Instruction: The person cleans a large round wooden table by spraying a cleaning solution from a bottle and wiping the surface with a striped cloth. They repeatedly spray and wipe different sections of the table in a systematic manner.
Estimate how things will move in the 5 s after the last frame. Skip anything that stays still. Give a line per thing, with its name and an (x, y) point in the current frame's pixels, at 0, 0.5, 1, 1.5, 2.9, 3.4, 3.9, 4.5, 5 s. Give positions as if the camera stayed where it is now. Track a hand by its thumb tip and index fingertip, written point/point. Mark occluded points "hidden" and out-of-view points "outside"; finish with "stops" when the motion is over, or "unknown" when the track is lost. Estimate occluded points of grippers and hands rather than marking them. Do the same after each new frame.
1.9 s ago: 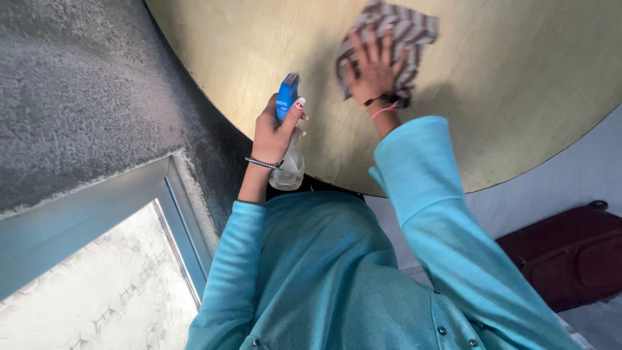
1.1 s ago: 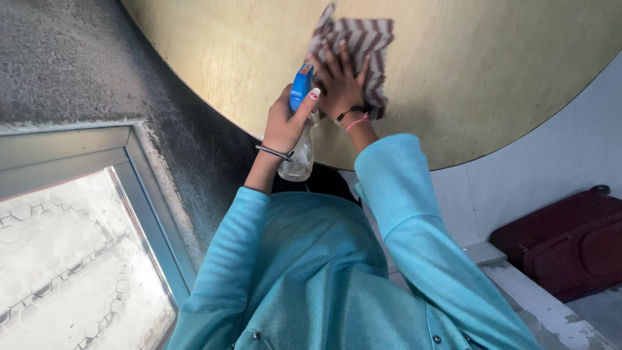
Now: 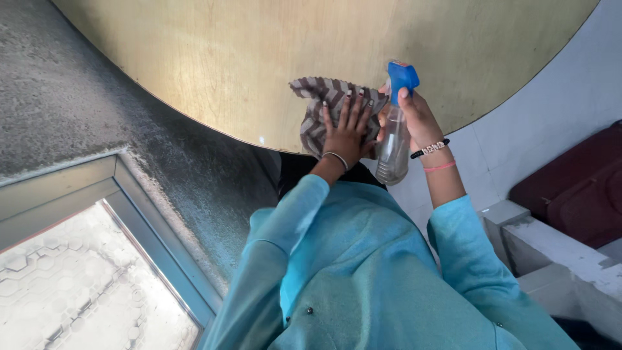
brown striped cloth: (338, 115) (286, 82) (313, 55) (342, 118) (242, 73) (156, 31) (227, 74) (245, 54) outside
clear spray bottle with blue nozzle: (397, 124) (390, 116) (376, 100) (386, 100) (371, 93) (324, 89) (306, 71) (299, 46) (295, 32)
left hand: (375, 142)/(371, 106) (324, 96)/(307, 61) (332, 82)/(334, 52) (358, 153)/(374, 134) (289, 87)/(267, 52) (193, 23)/outside (260, 77)/(236, 43) (286, 67)/(267, 27) outside
right hand: (405, 90)/(384, 94) (400, 72)/(383, 91) (392, 53)/(371, 75) (412, 57)/(384, 71) (373, 56)/(368, 60) (308, 60)/(306, 50) (288, 42)/(290, 35) (284, 9)/(287, 8) outside

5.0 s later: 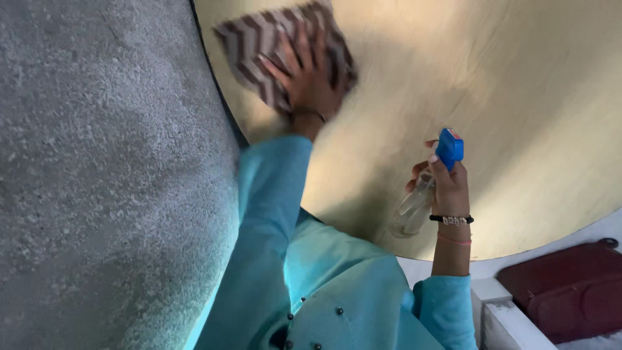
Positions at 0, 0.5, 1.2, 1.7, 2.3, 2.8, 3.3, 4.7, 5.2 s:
brown striped cloth: (288, 56) (259, 5) (378, 136) outside (433, 10) (359, 22) outside (292, 24) (363, 150)
clear spray bottle with blue nozzle: (428, 183) (401, 160) (408, 103) (448, 91) (444, 121) (412, 89) (414, 96) (444, 188) (439, 231)
left hand: (345, 70)/(320, 35) outside (409, 171)/(420, 137) (377, 2)/outside (451, 40)/outside (405, 44)/outside outside (333, 43)/outside (390, 180)/(396, 142)
right hand: (434, 153)/(429, 144) (398, 124)/(394, 133) (424, 53)/(407, 68) (492, 33)/(451, 52) (462, 80)/(448, 86) (426, 49)/(412, 53) (423, 56)/(416, 54) (453, 158)/(443, 151) (451, 202)/(440, 194)

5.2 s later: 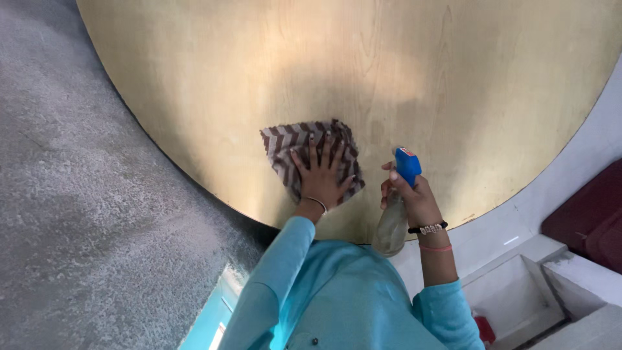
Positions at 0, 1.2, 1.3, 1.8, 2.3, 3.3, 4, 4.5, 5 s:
brown striped cloth: (313, 160) (340, 148) (360, 177) (307, 41) (397, 85) (353, 66) (338, 152) (363, 193) (297, 174)
clear spray bottle with blue nozzle: (398, 202) (430, 199) (428, 190) (414, 164) (426, 154) (440, 178) (450, 217) (443, 226) (435, 222)
left hand: (349, 177)/(338, 142) (371, 181)/(369, 146) (382, 208)/(389, 174) (347, 77)/(342, 41) (402, 112)/(416, 82) (376, 97)/(380, 62) (357, 176)/(353, 143) (393, 225)/(386, 194) (343, 183)/(318, 159)
right hand: (392, 172)/(386, 169) (439, 166)/(428, 165) (436, 157)/(426, 160) (427, 131)/(420, 140) (434, 126)/(428, 129) (439, 154)/(438, 153) (446, 193)/(444, 193) (433, 204)/(432, 203) (421, 199)/(422, 199)

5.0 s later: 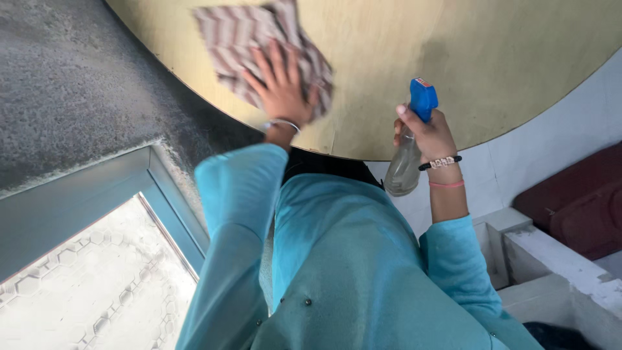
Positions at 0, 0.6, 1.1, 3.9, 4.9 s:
brown striped cloth: (264, 60) (217, 24) (267, 20) hidden (243, 68)
clear spray bottle with blue nozzle: (411, 138) (383, 99) (359, 69) (318, 27) (422, 74)
left hand: (318, 84)/(292, 45) (269, 41)/(241, 1) (296, 50)/(284, 8) unknown
right hand: (401, 107)/(402, 110) (375, 61)/(374, 70) (339, 44)/(345, 48) outside (404, 45)/(406, 49)

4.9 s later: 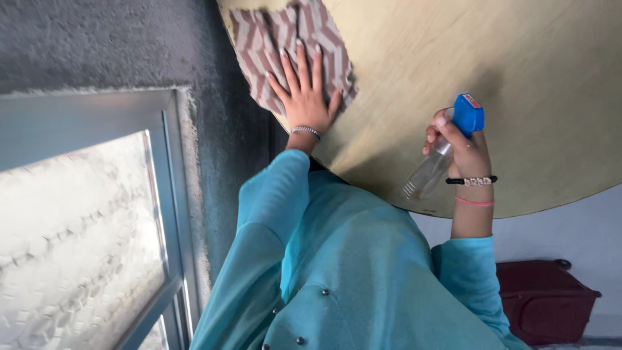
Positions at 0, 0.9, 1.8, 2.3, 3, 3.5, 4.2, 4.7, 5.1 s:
brown striped cloth: (292, 60) (358, 114) (361, 111) (400, 83) (416, 94) (407, 154) (452, 123) outside (475, 122)
clear spray bottle with blue nozzle: (442, 150) (453, 165) (469, 171) (494, 214) (496, 222) (500, 186) (534, 128) (598, 82) (580, 125)
left hand: (341, 89)/(316, 49) (383, 160)/(386, 120) (376, 170)/(387, 129) (428, 121)/(434, 74) (450, 99)/(452, 58) (436, 172)/(443, 137) (476, 161)/(498, 135) outside (491, 162)/(505, 136)
right hand: (440, 119)/(440, 122) (453, 136)/(453, 139) (469, 144)/(469, 145) (491, 190)/(491, 191) (490, 197)/(491, 190) (499, 155)/(500, 155) (572, 79)/(547, 99) outside/(611, 56) (621, 82)/(592, 91)

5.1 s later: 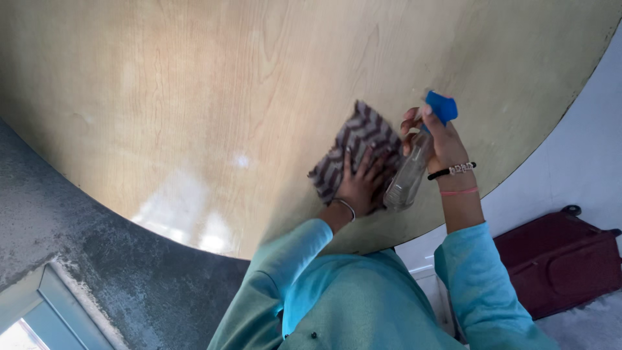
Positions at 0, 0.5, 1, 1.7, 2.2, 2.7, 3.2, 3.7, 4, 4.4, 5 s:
brown striped cloth: (358, 157) (384, 106) (377, 197) (423, 187) (411, 74) (404, 72) (447, 127) (469, 124) (447, 120) outside outside
clear spray bottle with blue nozzle: (420, 152) (426, 195) (455, 225) (506, 216) (520, 149) (523, 119) (518, 105) (485, 131) (503, 149) (528, 135) (509, 147)
left hand: (386, 190)/(390, 161) (405, 129)/(404, 92) (416, 210)/(407, 182) (458, 200)/(454, 170) (448, 80)/(434, 47) (438, 81)/(422, 47) (490, 135)/(480, 109) (500, 119)/(455, 114) (509, 139)/(467, 135) (516, 120)/(485, 115) (490, 131)/(481, 131)
right hand: (431, 106)/(419, 116) (426, 156)/(422, 163) (426, 211)/(429, 208) (483, 195)/(485, 194) (501, 130)/(507, 126) (482, 102)/(493, 107) (487, 92)/(488, 95) (502, 95)/(471, 79) (466, 145)/(440, 140) outside (446, 22)/outside

